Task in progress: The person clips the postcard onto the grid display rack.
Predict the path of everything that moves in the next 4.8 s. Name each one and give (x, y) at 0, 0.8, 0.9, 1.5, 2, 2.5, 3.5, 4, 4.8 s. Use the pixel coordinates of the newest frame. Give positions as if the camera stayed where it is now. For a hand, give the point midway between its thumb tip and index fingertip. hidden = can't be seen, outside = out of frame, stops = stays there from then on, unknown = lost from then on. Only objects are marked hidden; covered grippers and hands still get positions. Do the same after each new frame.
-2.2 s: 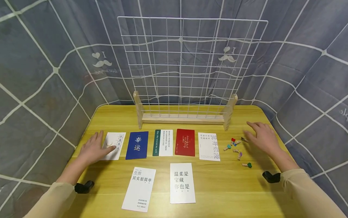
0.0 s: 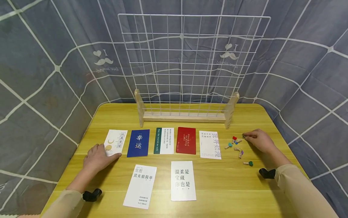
white postcard with gold moon design: (115, 143) (115, 143) (115, 143) (115, 142) (115, 141) (115, 141) (114, 105) (128, 84) (137, 52)
wooden clip with green heart: (245, 137) (248, 136) (248, 137) (248, 140) (247, 140) (247, 140) (246, 115) (222, 95) (181, 50)
left hand: (108, 152) (108, 151) (108, 151) (107, 150) (102, 146) (101, 145) (104, 113) (118, 93) (127, 63)
right hand: (243, 137) (245, 134) (246, 134) (246, 138) (247, 139) (248, 140) (247, 115) (223, 95) (183, 50)

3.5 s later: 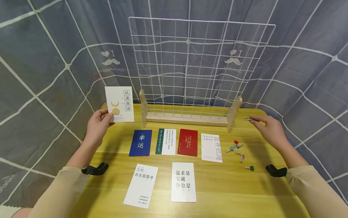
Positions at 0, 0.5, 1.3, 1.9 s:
white postcard with gold moon design: (120, 104) (134, 84) (144, 53) (147, 46)
wooden clip with green heart: (249, 119) (225, 99) (188, 53) (172, 33)
left hand: (109, 111) (124, 93) (134, 63) (135, 56)
right hand: (249, 119) (226, 99) (190, 54) (172, 32)

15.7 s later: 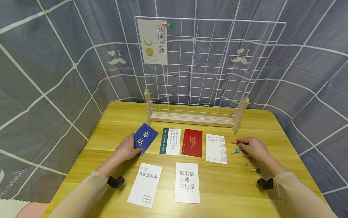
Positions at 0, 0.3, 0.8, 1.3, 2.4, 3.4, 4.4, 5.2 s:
blue postcard with Chinese characters: (144, 139) (143, 139) (143, 139) (144, 138) (163, 112) (180, 72) (194, 51) (198, 45)
wooden clip with red heart: (237, 142) (237, 142) (237, 143) (238, 143) (246, 103) (218, 60) (219, 37) (223, 30)
left hand: (134, 142) (135, 142) (131, 139) (131, 136) (149, 115) (167, 80) (180, 60) (184, 55)
right hand: (236, 143) (237, 143) (237, 143) (238, 144) (247, 105) (220, 62) (222, 38) (226, 31)

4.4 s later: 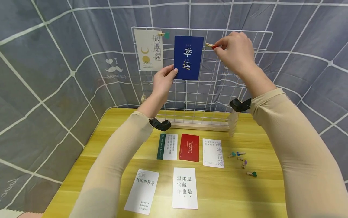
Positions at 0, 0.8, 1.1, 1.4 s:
blue postcard with Chinese characters: (188, 58) (192, 53) stops
wooden clip with red heart: (212, 45) (215, 39) stops
left hand: (175, 67) (179, 62) stops
right hand: (215, 46) (218, 40) stops

